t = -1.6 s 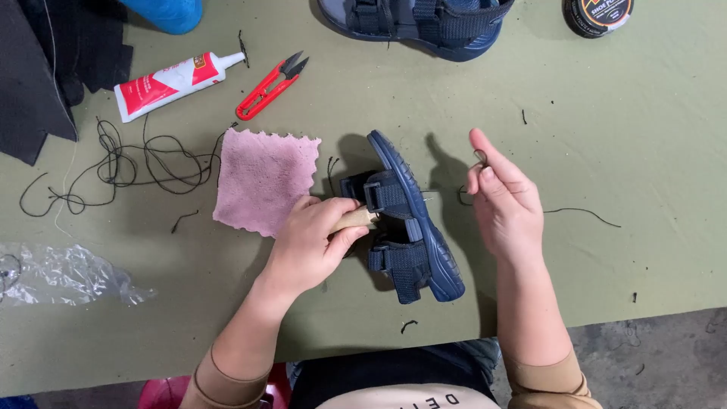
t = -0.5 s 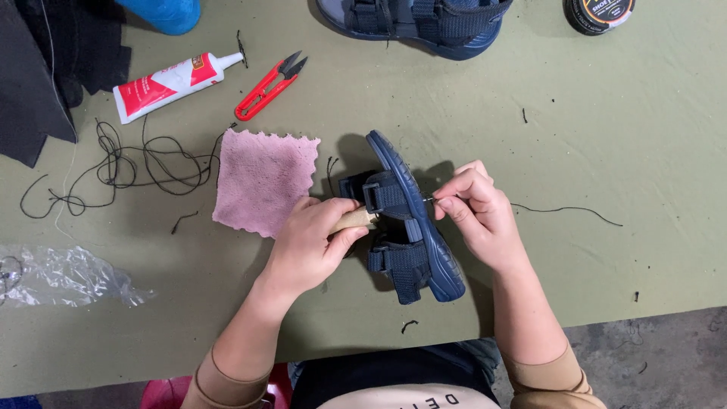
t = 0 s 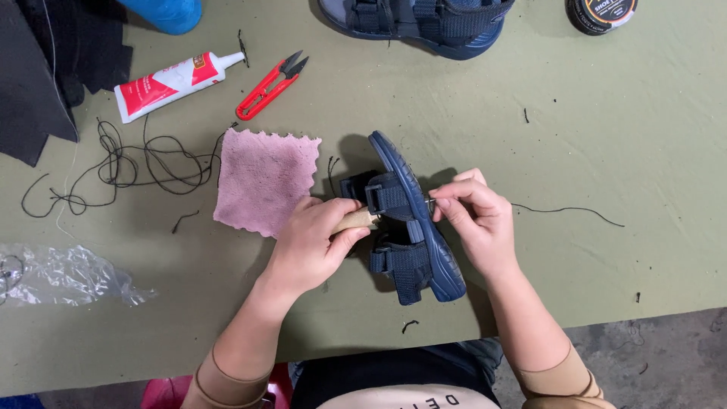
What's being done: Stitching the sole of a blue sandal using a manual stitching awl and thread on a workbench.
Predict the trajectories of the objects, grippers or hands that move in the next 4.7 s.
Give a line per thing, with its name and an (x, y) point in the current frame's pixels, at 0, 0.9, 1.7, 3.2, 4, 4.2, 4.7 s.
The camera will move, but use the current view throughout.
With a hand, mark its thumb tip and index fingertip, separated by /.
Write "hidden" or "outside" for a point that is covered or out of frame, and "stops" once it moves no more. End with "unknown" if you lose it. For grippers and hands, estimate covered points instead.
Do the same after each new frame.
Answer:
blue sandal: (411, 218) (410, 219) (413, 219) (421, 197) (421, 198) (416, 202) (413, 205)
wooden-handled stitching awl: (360, 218) (359, 217) (362, 221) (394, 226) (387, 236) (393, 246) (384, 245)
black stitching thread: (518, 206) (522, 207) (513, 206) (537, 213) stops
left hand: (366, 233)/(361, 211) (365, 232)/(360, 210) (366, 233)/(363, 213) (394, 233)/(405, 236) (391, 255)/(385, 229) (381, 254)/(400, 263) (387, 264)/(384, 244)
right hand: (438, 199)/(430, 196) (443, 199)/(439, 198) (443, 209)/(428, 202) (437, 197)/(445, 176) (441, 201)/(445, 181) (435, 200)/(437, 182) (434, 204)/(434, 184)

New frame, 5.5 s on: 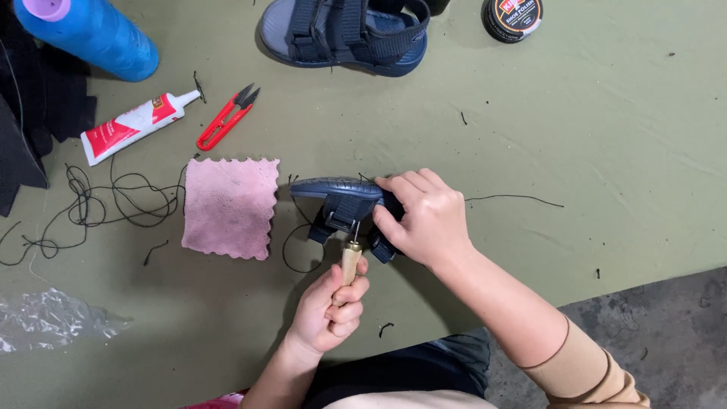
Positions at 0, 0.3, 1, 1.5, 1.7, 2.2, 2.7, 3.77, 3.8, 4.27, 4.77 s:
blue sandal: (363, 207) (363, 206) (360, 196) (361, 194) (362, 196) (358, 197) (356, 194) (365, 203) (365, 203) (371, 207) (373, 207)
wooden-handled stitching awl: (351, 257) (353, 253) (347, 253) (347, 251) (348, 251) (347, 249) (347, 248) (334, 251) (334, 251) (341, 257) (344, 260)
black stitching thread: (477, 199) (477, 199) (477, 199) (477, 199) (477, 199) (477, 199) (477, 199) (355, 206) (356, 206) (365, 212) (369, 210)
left hand: (335, 268)/(363, 269) (357, 271)/(356, 256) (343, 265)/(362, 262) (348, 266)/(363, 259) (349, 266)/(363, 259) (355, 265)/(362, 259) (353, 265)/(361, 260) (337, 265)/(345, 263) (337, 265)/(344, 264) (342, 272)/(350, 269) (347, 276)/(335, 284)
right hand: (382, 203)/(381, 185) (380, 201)/(379, 183) (377, 195)/(376, 168) (377, 192)/(373, 168) (375, 194)/(368, 164) (362, 173)/(365, 174) (370, 155)/(377, 167) (384, 168)/(391, 177) (385, 168)/(392, 177) (392, 172)/(398, 180) (390, 173)/(395, 180)

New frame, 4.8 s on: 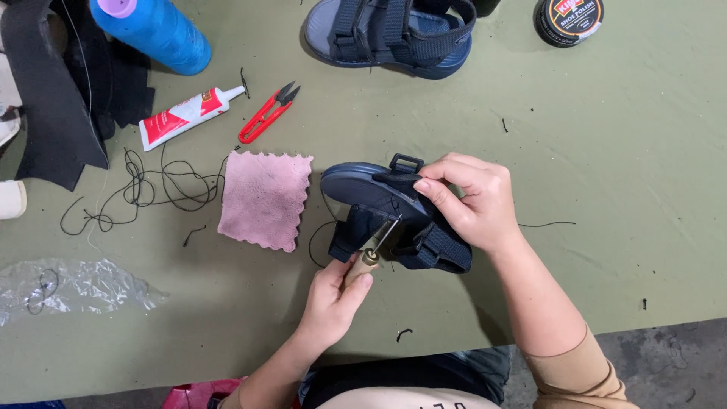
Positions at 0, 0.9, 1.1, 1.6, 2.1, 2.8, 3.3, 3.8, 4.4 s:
blue sandal: (398, 211) (399, 189) (401, 189) (398, 204) (387, 223) (388, 217) (384, 232) (359, 242) (383, 236)
wooden-handled stitching awl: (367, 260) (83, 379) (36, 406) (298, 136) (340, 124) (342, 129) (334, 144) (318, 139) (316, 141)
black stitching thread: (395, 214) (241, 265) (214, 283) (327, 218) (417, 221) (416, 203) (453, 243) (489, 263) (459, 166)
left hand: (368, 277)/(356, 283) (104, 401)/(149, 379) (26, 408)/(31, 407) (328, 144)/(334, 107) (377, 143)/(385, 149) (377, 133)/(383, 148) (375, 156)/(376, 169) (362, 158)/(366, 174) (352, 142)/(371, 139)
right hand: (418, 179)/(423, 186) (422, 158)/(424, 170) (425, 160)/(425, 171) (419, 226)/(421, 191) (409, 215)/(409, 218) (508, 175)/(496, 207) (638, 275)/(616, 303) unknown

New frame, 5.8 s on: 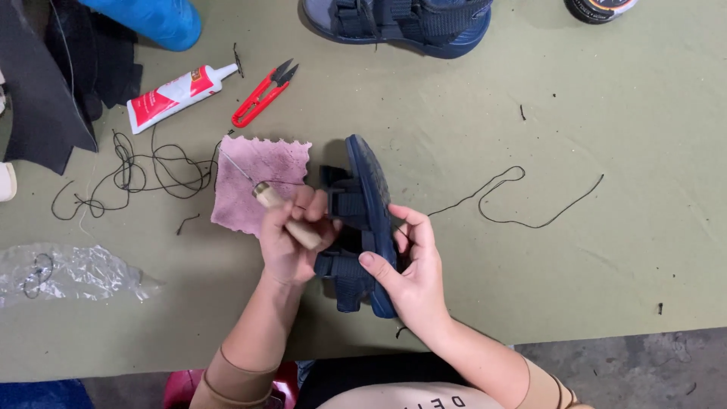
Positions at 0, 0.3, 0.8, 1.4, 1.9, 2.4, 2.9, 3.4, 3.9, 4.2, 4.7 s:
wooden-handled stitching awl: (273, 201) (285, 173) (272, 166) (335, 228) (331, 230) (322, 228) (313, 218) (316, 217) (323, 224) stops
black stitching thread: (500, 178) (495, 177) (481, 181) (451, 171) (443, 171) (447, 172) (446, 177) stops
left hand: (295, 202)/(305, 211) (315, 177)/(317, 190) (308, 174)/(307, 184) (360, 235)/(347, 236) (357, 227)/(341, 238) (350, 228)/(344, 238) (341, 234)/(341, 230) (339, 237)/(348, 227) (341, 240)/(335, 241) (340, 240)/(328, 245) (347, 240)/(325, 246)
right hand: (364, 256)/(393, 212) (371, 252)/(396, 200) (369, 253)/(388, 210) (467, 208)/(454, 238) (454, 204)/(460, 230) (434, 214)/(446, 231) (374, 223)/(390, 224) (373, 222)/(384, 226) (374, 218)/(387, 228) (372, 219)/(384, 227) (381, 220)/(393, 227)

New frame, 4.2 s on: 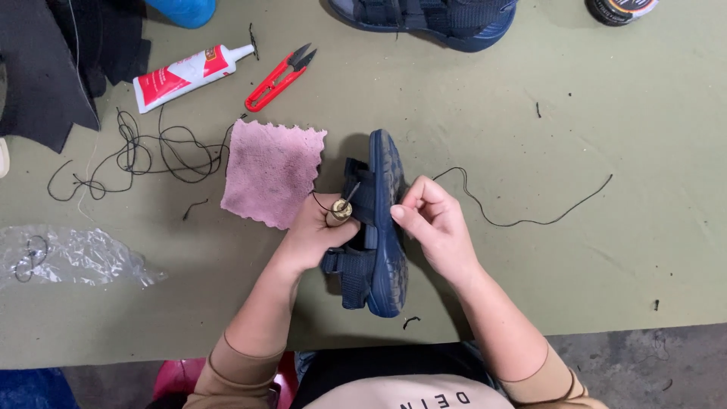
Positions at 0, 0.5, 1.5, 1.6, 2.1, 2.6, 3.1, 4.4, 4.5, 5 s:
blue sandal: (377, 225) (381, 225) (382, 224) (382, 224) (382, 225) (385, 224) (387, 224) (394, 226) (394, 227) (384, 225)
wooden-handled stitching awl: (340, 211) (341, 214) (350, 215) (350, 214) (352, 217) (355, 215) (358, 217) (365, 217) (366, 217) (354, 211)
black stitching thread: (461, 169) (464, 169) (461, 169) (461, 167) (461, 169) (460, 169) (504, 221) (480, 217) (495, 225) (454, 188)
left hand: (356, 228)/(344, 232) (363, 228)/(342, 233) (379, 228)/(346, 236) (379, 227)/(348, 235) (380, 229)/(351, 238) (384, 229)/(353, 237) (383, 233)/(352, 241) (394, 231)/(362, 239) (394, 231)/(362, 240) (381, 228)/(346, 234)
right hand: (394, 207)/(405, 216) (402, 208)/(412, 216) (402, 210)/(415, 214) (405, 205)/(416, 213) (401, 204)/(414, 212) (408, 197)/(417, 208) (404, 196)/(418, 205) (419, 193)/(416, 202) (425, 168)/(414, 195) (405, 208)/(409, 221)

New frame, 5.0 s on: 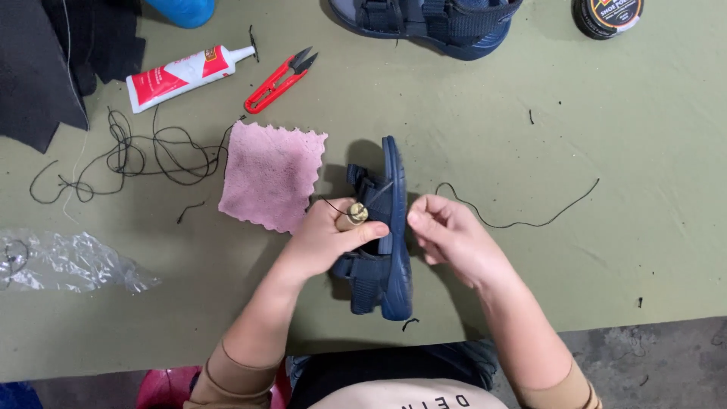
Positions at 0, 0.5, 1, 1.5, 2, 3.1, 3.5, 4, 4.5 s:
blue sandal: (386, 227) (365, 226) (368, 226) (367, 224) (378, 231) (431, 235) (438, 235) (419, 217) (424, 214)
wooden-handled stitching awl: (356, 214) (320, 205) (319, 202) (321, 200) (333, 204) (341, 246) (346, 242) (274, 184) (216, 177)
black stitching thread: (454, 191) (471, 211) (468, 212) (468, 211) (468, 212) (392, 231) (397, 234) (353, 196) (465, 204)
left hand: (383, 231)/(348, 236) (348, 226)/(306, 231) (348, 219)/(298, 215) (350, 218)/(302, 217) (364, 222)/(333, 225) (381, 240)/(393, 211) (383, 240)/(394, 208) (314, 179)/(312, 150) (254, 163)/(247, 137)
right hand: (407, 210)/(410, 223) (374, 264)/(379, 227) (374, 263)/(365, 242) (374, 263)/(370, 204) (402, 267)/(393, 231) (457, 230)/(446, 213) (464, 227)/(454, 213) (464, 191)/(450, 196) (640, 234)/(647, 217)

